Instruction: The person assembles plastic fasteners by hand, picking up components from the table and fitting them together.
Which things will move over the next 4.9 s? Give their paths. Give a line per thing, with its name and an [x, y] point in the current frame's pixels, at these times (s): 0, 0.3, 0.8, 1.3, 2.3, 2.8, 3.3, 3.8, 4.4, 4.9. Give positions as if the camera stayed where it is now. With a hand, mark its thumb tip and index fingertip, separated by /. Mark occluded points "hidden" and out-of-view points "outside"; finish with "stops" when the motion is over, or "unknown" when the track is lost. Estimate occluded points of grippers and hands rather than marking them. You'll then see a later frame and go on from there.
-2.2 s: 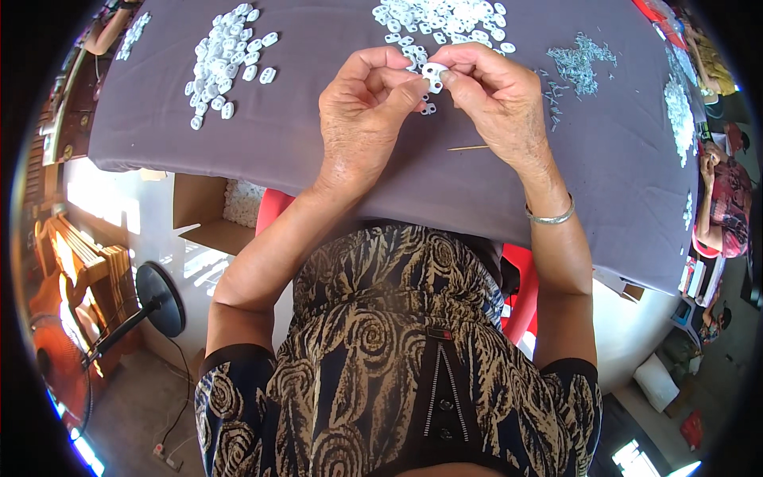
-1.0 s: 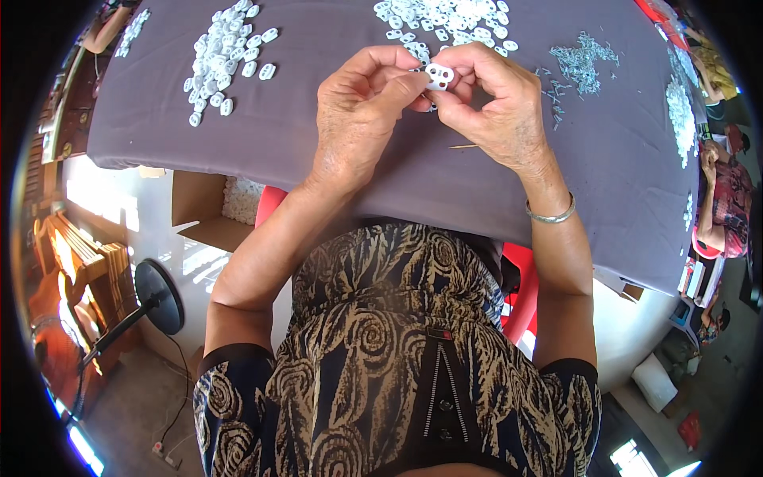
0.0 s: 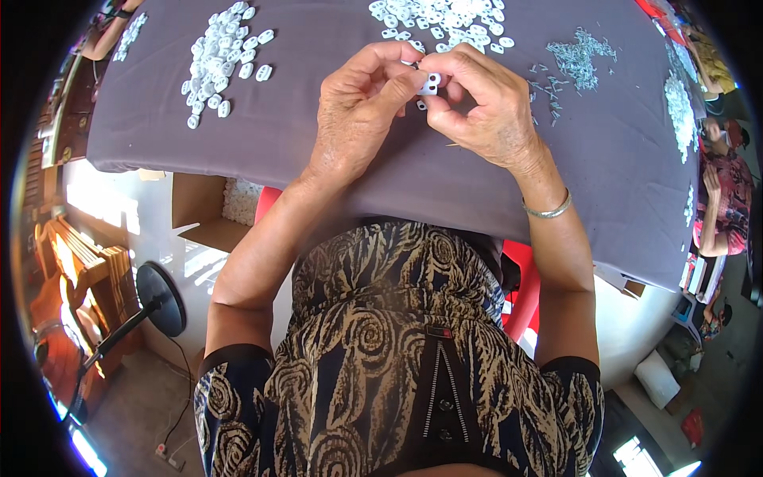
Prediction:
white oval plastic fastener shell: [429, 80] [429, 80] [432, 102] [387, 60] hidden hidden hidden hidden hidden hidden
white two-hole plastic insert: [428, 89] [428, 91] [432, 105] [384, 67] hidden hidden hidden hidden hidden hidden
white two-hole plastic insert: hidden hidden hidden hidden [435, 74] [427, 85] [433, 86] [421, 74] [416, 70] [404, 75]
left hand: [416, 75]/[420, 60] [417, 77]/[419, 58] [424, 88]/[434, 64] [366, 55]/[377, 37] [403, 79]/[405, 56] [396, 75]/[401, 48] [398, 71]/[401, 49] [418, 83]/[412, 47] [411, 77]/[408, 48] [396, 79]/[403, 47]
right hand: [439, 96]/[423, 65] [421, 101]/[427, 68] [420, 107]/[444, 102] [446, 72]/[453, 60] [442, 76]/[446, 66] [453, 70]/[453, 61] [436, 86]/[437, 77] [429, 72]/[425, 67] [429, 72]/[425, 68] [419, 79]/[414, 79]

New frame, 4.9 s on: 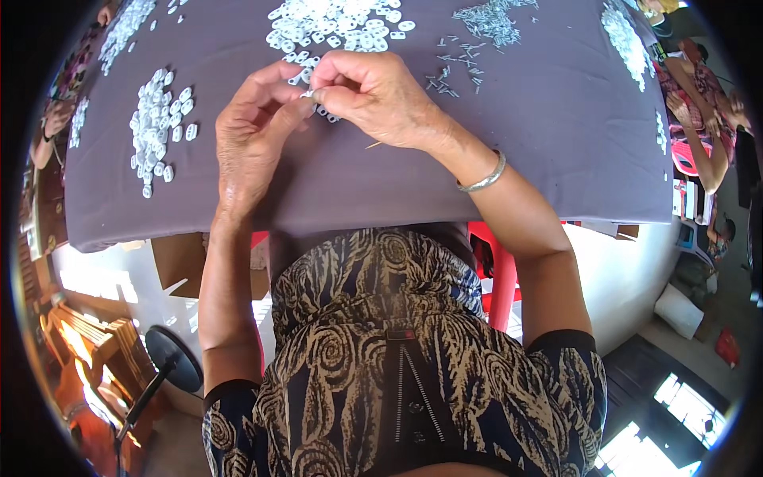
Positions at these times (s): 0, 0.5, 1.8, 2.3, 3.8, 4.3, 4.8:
white two-hole plastic insert: [309, 94] [320, 98] [341, 99] [337, 97] [321, 97] [299, 91] [311, 93]
small metal spring: hidden hidden [439, 72] [334, 78] hidden hidden hidden
left hand: [301, 102]/[298, 69] [313, 102]/[307, 73] [335, 102]/[330, 79] [329, 100]/[327, 74] [314, 100]/[306, 75] [295, 94]/[284, 70] [307, 97]/[299, 74]
right hand: [323, 94]/[318, 95] [442, 54]/[444, 52] [451, 67]/[448, 68] [337, 74]/[331, 73] [361, 46]/[355, 47] [377, 63]/[378, 58] [365, 77]/[368, 68]

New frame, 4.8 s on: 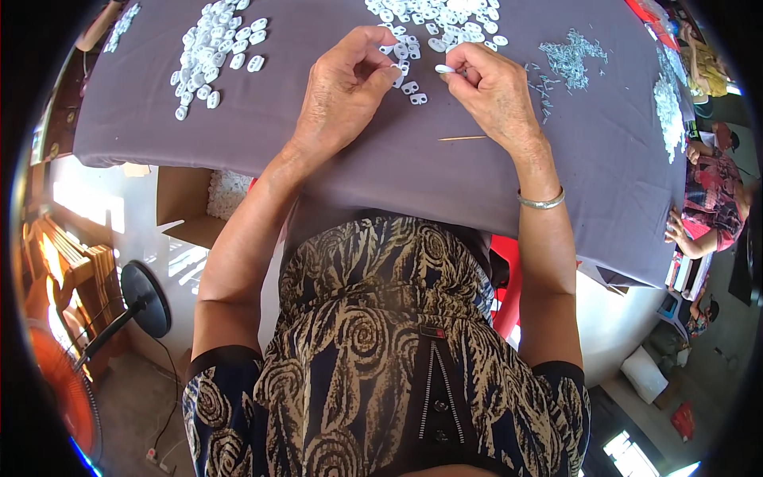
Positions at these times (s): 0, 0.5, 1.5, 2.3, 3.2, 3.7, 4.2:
white two-hole plastic insert: [396, 68] [397, 70] [424, 92] [427, 97] [429, 96] [424, 93] [432, 92]
white oval plastic fastener shell: [445, 69] [452, 87] [453, 67] [428, 75] [430, 77] [428, 82] [434, 81]
left hand: [393, 70]/[392, 46] [394, 72]/[394, 51] [415, 88]/[417, 65] [420, 96]/[419, 62] [423, 97]/[422, 60] [420, 90]/[418, 55] [424, 83]/[431, 59]
right hand: [449, 73]/[455, 66] [462, 88]/[458, 72] [456, 66]/[450, 62] [438, 66]/[430, 63] [438, 72]/[431, 64] [431, 92]/[427, 77] [432, 100]/[434, 77]

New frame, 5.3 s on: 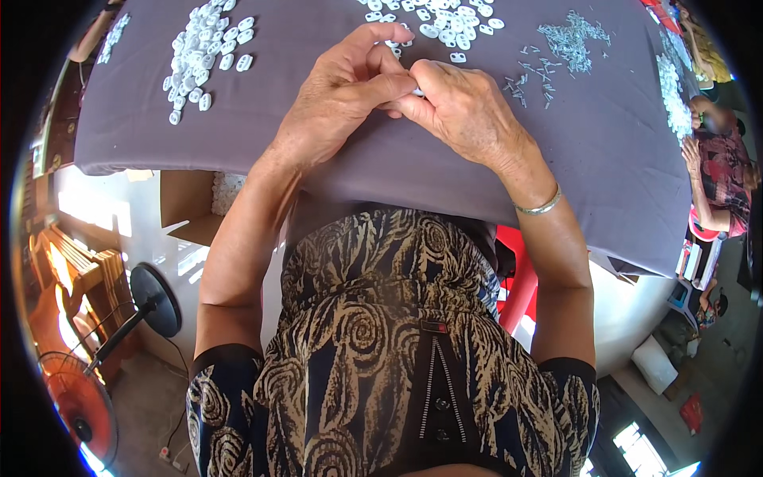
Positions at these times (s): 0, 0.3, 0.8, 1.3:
white oval plastic fastener shell: [418, 89] [414, 96] [413, 84] [411, 71]
left hand: [409, 80]/[416, 40] [411, 84]/[418, 54] [413, 76]/[417, 45] [398, 66]/[404, 41]
right hand: [396, 102]/[431, 92] [392, 112]/[427, 103] [390, 99]/[421, 95] [399, 90]/[438, 67]

